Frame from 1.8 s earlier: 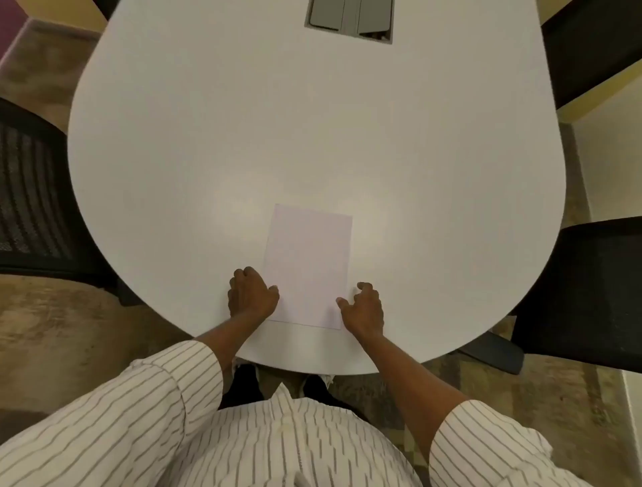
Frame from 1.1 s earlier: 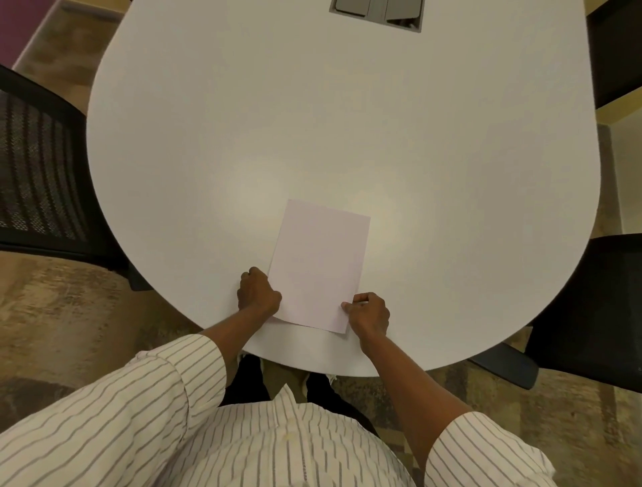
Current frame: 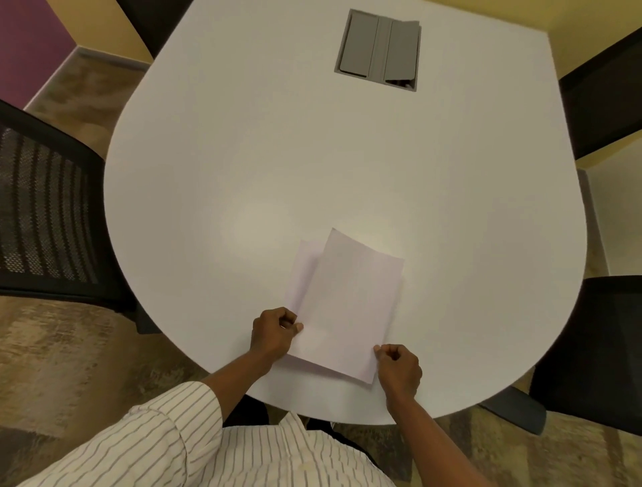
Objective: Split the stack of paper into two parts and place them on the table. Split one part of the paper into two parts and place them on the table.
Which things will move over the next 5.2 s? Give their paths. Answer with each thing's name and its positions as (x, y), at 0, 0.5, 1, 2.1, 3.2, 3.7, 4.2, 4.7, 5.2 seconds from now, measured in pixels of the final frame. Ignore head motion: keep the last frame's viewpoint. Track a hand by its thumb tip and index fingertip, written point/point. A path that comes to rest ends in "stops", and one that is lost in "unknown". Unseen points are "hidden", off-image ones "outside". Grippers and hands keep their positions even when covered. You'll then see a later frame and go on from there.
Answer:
white paper sheet: (346, 307) (303, 297) (271, 280) (216, 227) (209, 200) stops
left hand: (300, 326)/(295, 325) (247, 306)/(246, 307) (206, 285)/(206, 286) (158, 209)/(156, 212) (156, 174)/(154, 176) (156, 173)/(151, 170) (210, 200)/(201, 204) (254, 280)/(242, 283) (282, 312)/(269, 309)
right hand: (378, 347)/(380, 353) (328, 337)/(330, 340) (288, 327)/(299, 317) (220, 267)/(225, 273) (200, 236)/(194, 237) (192, 234)/(192, 247) (226, 260)/(226, 266) (300, 310)/(297, 315) (360, 326)/(371, 333)

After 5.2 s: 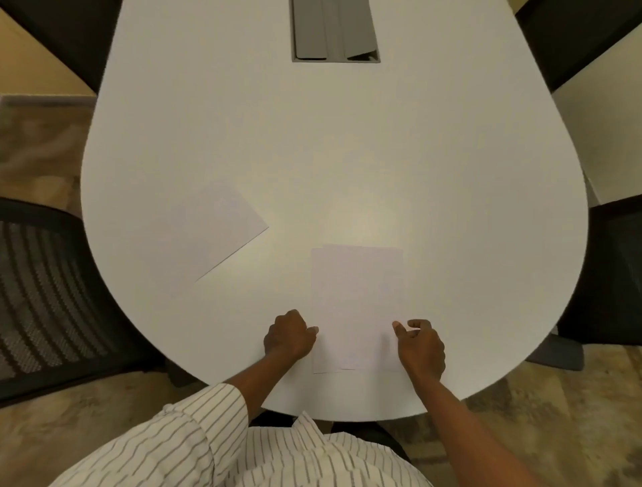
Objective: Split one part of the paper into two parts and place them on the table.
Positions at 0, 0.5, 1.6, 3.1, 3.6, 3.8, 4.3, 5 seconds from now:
white paper sheet: (359, 305) (359, 305) (368, 309) (382, 309) (443, 311) (461, 297) (500, 255) (498, 225)
left hand: (317, 328)/(301, 328) (334, 342)/(309, 340) (334, 338)/(328, 345) (344, 325)/(336, 324) (405, 329)/(404, 335) (431, 321)/(429, 328) (496, 292)/(489, 302) (509, 263)/(511, 270)
right hand: (397, 322)/(409, 324) (391, 328)/(410, 321) (401, 327)/(413, 325) (423, 339)/(429, 335) (490, 334)/(497, 332) (509, 311)/(515, 310) (539, 247)/(543, 246) (532, 208)/(533, 206)

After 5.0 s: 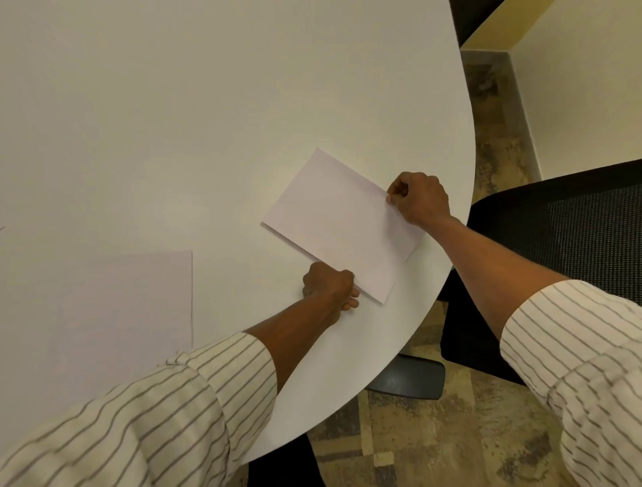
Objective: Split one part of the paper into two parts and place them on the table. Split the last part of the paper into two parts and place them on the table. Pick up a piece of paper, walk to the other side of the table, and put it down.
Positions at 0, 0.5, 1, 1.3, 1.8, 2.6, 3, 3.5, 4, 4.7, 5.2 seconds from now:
white paper sheet: (125, 321) (125, 321) (125, 321) (125, 321) (125, 321) (125, 321) (151, 337) (130, 331) (60, 345) outside outside
left hand: (346, 275)/(347, 284) (349, 272)/(349, 280) (338, 282)/(328, 288) (280, 292)/(267, 293) (117, 335)/(104, 341) (54, 395)/(40, 389) (53, 400)/(43, 399) (17, 402)/(3, 402) outside outside outside
right hand: (390, 199)/(392, 197) (389, 195)/(389, 189) (399, 186)/(396, 179) (328, 228)/(322, 220) (214, 313)/(213, 303) (168, 379)/(195, 365) (172, 380)/(186, 378) (151, 379)/(158, 375) (59, 400)/(78, 394) outside outside

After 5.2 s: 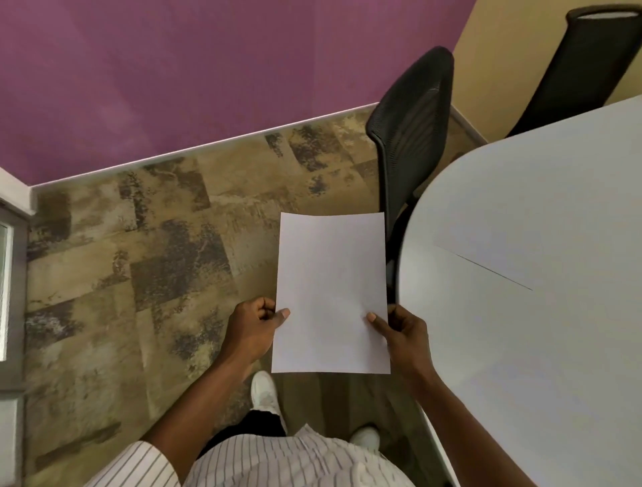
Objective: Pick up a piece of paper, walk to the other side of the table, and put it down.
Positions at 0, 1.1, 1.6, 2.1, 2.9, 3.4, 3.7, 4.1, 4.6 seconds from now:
white paper sheet: (331, 292) (262, 120) (280, 71) (317, 23) (415, 9) (475, 19) (520, 17) (587, 20) (640, 68)
left hand: (287, 311)/(282, 318) (228, 135)/(226, 137) (252, 85)/(250, 86) (292, 27)/(289, 30) (393, 12)/(391, 13) (460, 21)/(457, 21) (508, 19)/(506, 18) (574, 20)/(571, 19) (631, 68)/(627, 68)
right hand: (370, 314)/(370, 318) (298, 141)/(295, 145) (310, 91)/(307, 96) (336, 50)/(332, 54) (420, 40)/(417, 45) (469, 52)/(465, 53) (508, 47)/(505, 53) (561, 57)/(549, 66) (606, 100)/(597, 102)

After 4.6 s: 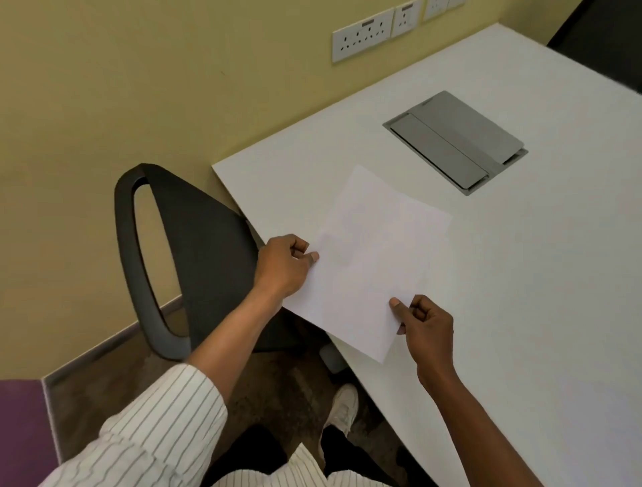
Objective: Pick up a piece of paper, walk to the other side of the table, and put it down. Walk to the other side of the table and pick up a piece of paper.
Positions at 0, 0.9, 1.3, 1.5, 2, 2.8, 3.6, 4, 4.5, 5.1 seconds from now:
white paper sheet: (366, 262) (356, 246) (344, 240) (343, 240) (345, 232) (345, 232) (345, 232) (345, 232) (345, 232) hidden
left hand: (315, 250)/(307, 250) (326, 230)/(321, 228) (316, 224)/(313, 222) (315, 224)/(311, 221) (311, 219)/(306, 214) (313, 219)/(304, 214) (340, 238)/(334, 232) (390, 317)/(381, 301) outside/(390, 482) outside
right hand: (393, 300)/(396, 312) (361, 283)/(371, 282) (351, 278)/(365, 274) (350, 275)/(364, 273) (352, 268)/(365, 270) (354, 265)/(365, 270) (366, 289)/(370, 298) (378, 376)/(379, 383) outside outside

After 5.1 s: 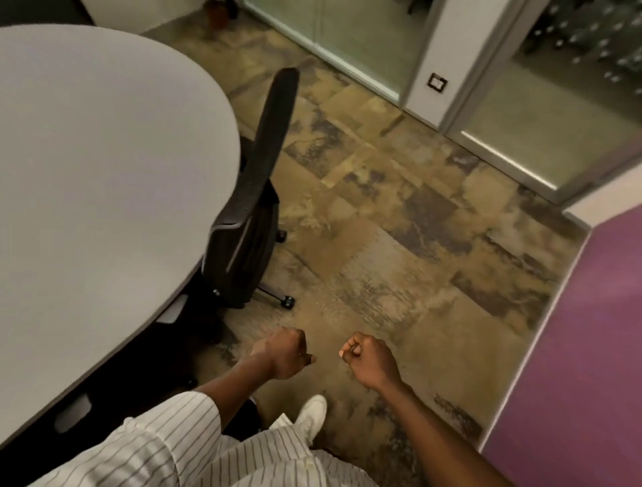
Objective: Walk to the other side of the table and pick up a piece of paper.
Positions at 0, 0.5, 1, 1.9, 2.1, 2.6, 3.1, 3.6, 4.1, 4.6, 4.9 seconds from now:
left hand: (315, 356)/(301, 352) (363, 299)/(349, 293) (386, 229)/(371, 231) (406, 139)/(404, 136) (394, 126)/(391, 124) (362, 77)/(357, 82) (340, 51)/(338, 51) (310, 34)/(311, 38) (255, 26)/(256, 30) (222, 41)/(227, 42) (199, 43)/(204, 47)
right hand: (342, 353)/(344, 355) (413, 317)/(417, 326) (433, 245)/(435, 245) (456, 142)/(464, 145) (443, 122)/(448, 119) (406, 69)/(407, 65) (374, 38)/(374, 39) (331, 16)/(335, 10) (266, 2)/outside (212, 10)/(214, 8) (186, 20)/(187, 18)

